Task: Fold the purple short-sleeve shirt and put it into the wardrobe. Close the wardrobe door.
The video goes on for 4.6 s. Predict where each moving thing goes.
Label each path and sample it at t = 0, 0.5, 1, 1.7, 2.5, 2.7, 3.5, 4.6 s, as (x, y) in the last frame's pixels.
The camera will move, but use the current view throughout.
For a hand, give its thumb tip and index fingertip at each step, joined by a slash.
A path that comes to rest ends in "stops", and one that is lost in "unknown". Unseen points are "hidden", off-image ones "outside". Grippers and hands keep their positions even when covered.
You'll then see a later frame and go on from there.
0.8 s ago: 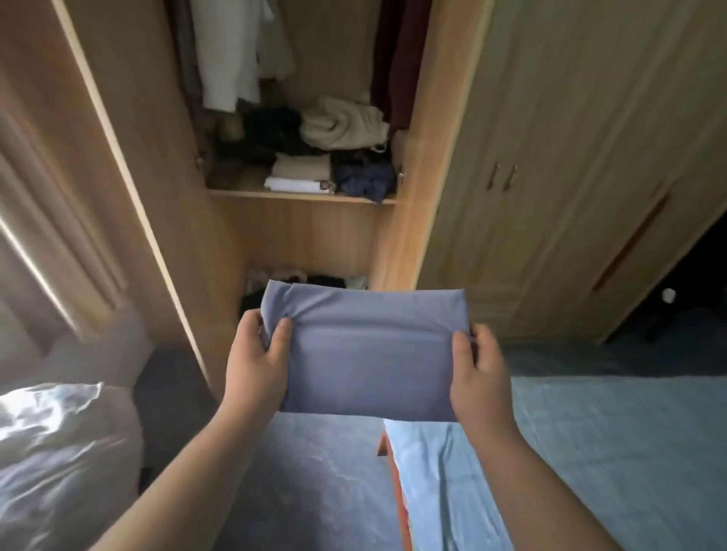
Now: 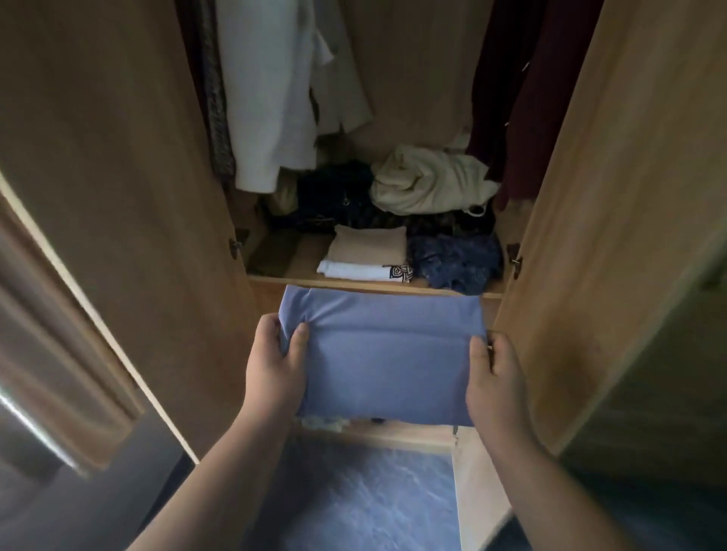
folded purple shirt: (384, 354) (374, 268) (371, 236) (373, 248) (365, 240) stops
wooden wardrobe door: (613, 250) (613, 250) (613, 250) (613, 250) (613, 250) (613, 250) (605, 229) (500, 191)
left hand: (303, 323)/(298, 332) (322, 231)/(319, 233) (331, 204)/(327, 209) (353, 216)/(349, 207) (372, 228)/(367, 219) (404, 250)/(401, 238) (570, 393)/(573, 355) (353, 283)/(359, 265)
right hand: (476, 334)/(468, 345) (429, 239)/(425, 246) (406, 210)/(406, 221) (384, 216)/(386, 208) (394, 230)/(401, 220) (431, 255)/(441, 238) (655, 333)/(645, 307) (374, 274)/(385, 232)

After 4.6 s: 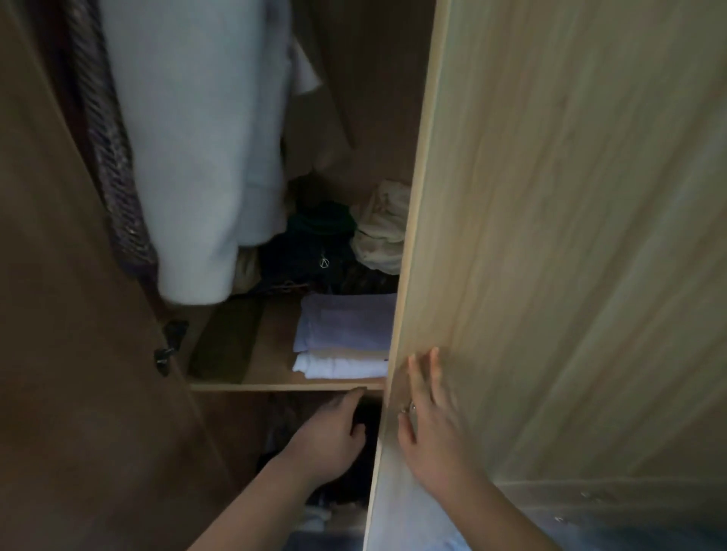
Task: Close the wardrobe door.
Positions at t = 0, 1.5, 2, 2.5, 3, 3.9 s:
wooden wardrobe door: (557, 273) (405, 426) (405, 426) (405, 426) (569, 228) (508, 221)
wooden wardrobe door: (74, 352) (74, 352) (42, 326) (199, 301) (244, 198) (226, 212)
left hand: (363, 423)/(365, 384) outside outside outside (357, 380)/(359, 371) (358, 344)/(359, 324)
right hand: (400, 418)/(415, 355) outside/(142, 537) outside (266, 549)/(270, 484) (419, 341)/(401, 284) (390, 280)/(377, 234)

